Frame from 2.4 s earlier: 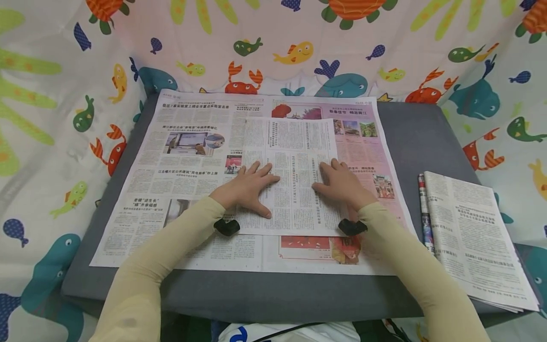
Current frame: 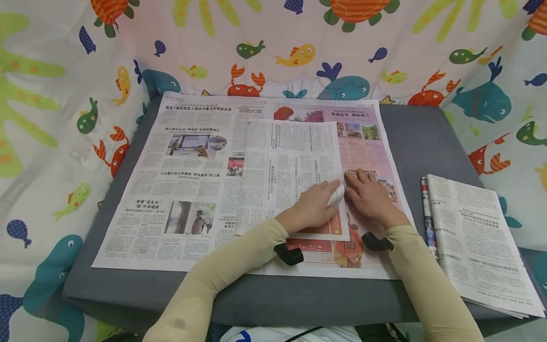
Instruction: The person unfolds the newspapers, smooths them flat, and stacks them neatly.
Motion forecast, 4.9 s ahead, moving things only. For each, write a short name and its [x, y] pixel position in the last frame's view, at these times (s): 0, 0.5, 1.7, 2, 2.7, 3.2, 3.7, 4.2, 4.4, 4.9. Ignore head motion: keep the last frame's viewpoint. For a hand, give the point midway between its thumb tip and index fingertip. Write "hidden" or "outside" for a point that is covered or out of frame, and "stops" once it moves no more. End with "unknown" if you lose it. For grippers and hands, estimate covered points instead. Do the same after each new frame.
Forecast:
newspaper sheet with orange page and red banner: [291, 176] [289, 175] [249, 175] [245, 174] [243, 176] [244, 176] [245, 179] [265, 186] [275, 179] [281, 174]
left hand: [339, 192] [317, 172] [156, 176] [156, 181] [197, 169] [262, 162] [265, 161] [298, 171] [311, 176] [317, 174]

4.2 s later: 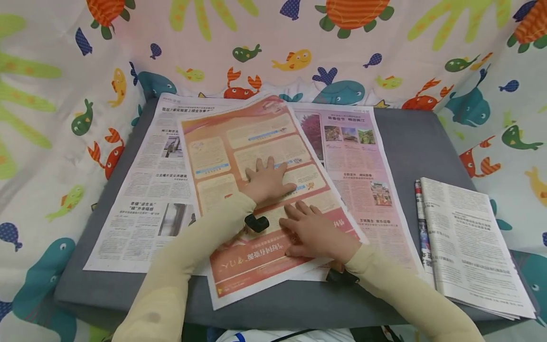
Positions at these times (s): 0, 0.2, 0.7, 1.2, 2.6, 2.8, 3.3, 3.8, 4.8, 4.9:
newspaper sheet with orange page and red banner: [261, 188] [271, 181] [276, 176] [280, 176] [279, 179] [280, 179] [280, 181] [280, 181] [261, 179] [264, 177]
left hand: [294, 173] [307, 178] [313, 176] [319, 178] [338, 202] [333, 196] [324, 186] [292, 160] [120, 162] [118, 168]
right hand: [284, 236] [282, 239] [287, 233] [323, 200] [352, 186] [351, 185] [330, 190] [313, 198] [357, 203] [360, 203]

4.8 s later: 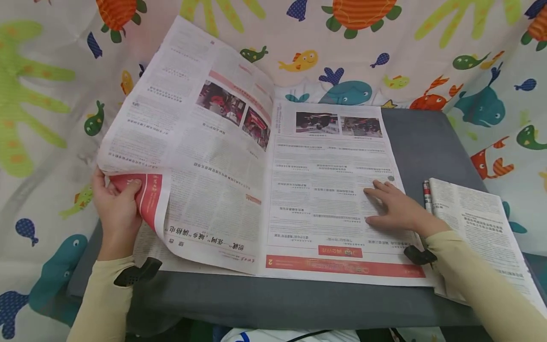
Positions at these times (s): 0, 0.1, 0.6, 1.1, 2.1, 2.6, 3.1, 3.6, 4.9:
left hand: [131, 165] [129, 171] [134, 199] [134, 204] [228, 146] [282, 175] [276, 177] [216, 170] unknown

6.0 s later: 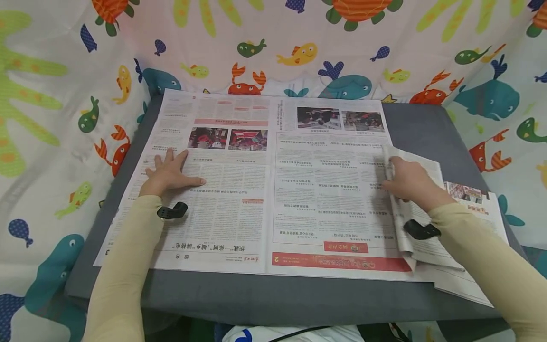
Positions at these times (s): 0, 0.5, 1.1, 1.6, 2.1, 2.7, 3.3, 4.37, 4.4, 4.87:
newspaper with red calligraphy masthead: [423, 207] [329, 186] [284, 180] [282, 179] [282, 179] [282, 179] [282, 179] [284, 168] stops
right hand: [387, 174] [296, 162] [256, 160] [273, 157] [325, 169] [325, 170] [325, 170] [318, 183] stops

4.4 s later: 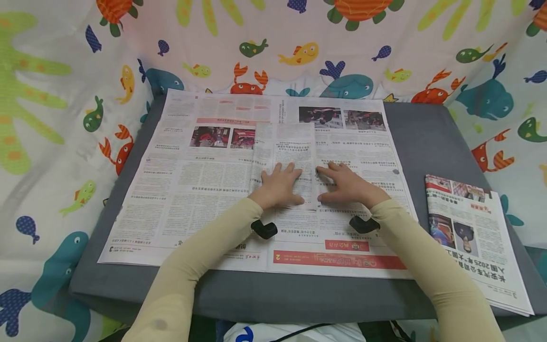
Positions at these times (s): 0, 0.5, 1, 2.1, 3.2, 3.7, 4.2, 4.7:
newspaper with red calligraphy masthead: [285, 167] [284, 166] [272, 160] [236, 171] [263, 169] [276, 169] [279, 160] [278, 161]
left hand: [305, 185] [292, 169] [241, 153] [159, 175] [267, 203] [264, 168] [270, 158] unknown
right hand: [320, 182] [318, 183] [319, 169] [295, 189] [294, 190] [283, 209] [275, 205] [275, 206]

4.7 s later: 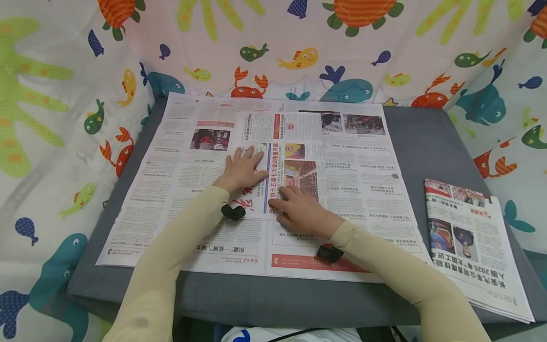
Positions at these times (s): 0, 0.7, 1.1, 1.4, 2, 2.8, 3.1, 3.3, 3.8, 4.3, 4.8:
newspaper with red calligraphy masthead: [277, 162] [277, 162] [277, 162] [278, 164] [278, 164] [312, 161] [323, 163] [319, 166] stops
right hand: [274, 209] [252, 182] [233, 189] [233, 192] [243, 173] [359, 123] [408, 149] [415, 165] [414, 181] [427, 165] [327, 179]

